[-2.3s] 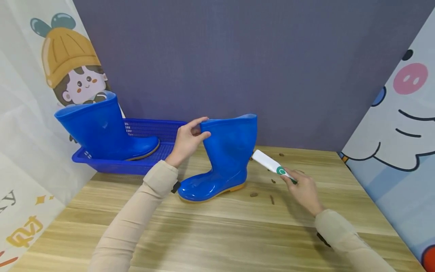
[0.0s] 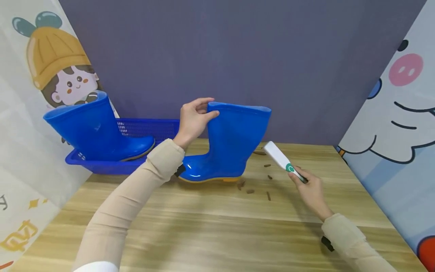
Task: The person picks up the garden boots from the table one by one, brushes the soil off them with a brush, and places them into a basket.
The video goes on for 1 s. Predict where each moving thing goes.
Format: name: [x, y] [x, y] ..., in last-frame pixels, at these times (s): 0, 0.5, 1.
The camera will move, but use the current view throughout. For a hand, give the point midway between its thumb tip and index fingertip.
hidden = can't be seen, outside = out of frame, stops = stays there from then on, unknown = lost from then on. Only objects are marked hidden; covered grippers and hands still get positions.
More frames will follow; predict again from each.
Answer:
left hand: [219, 105] [227, 92] unknown

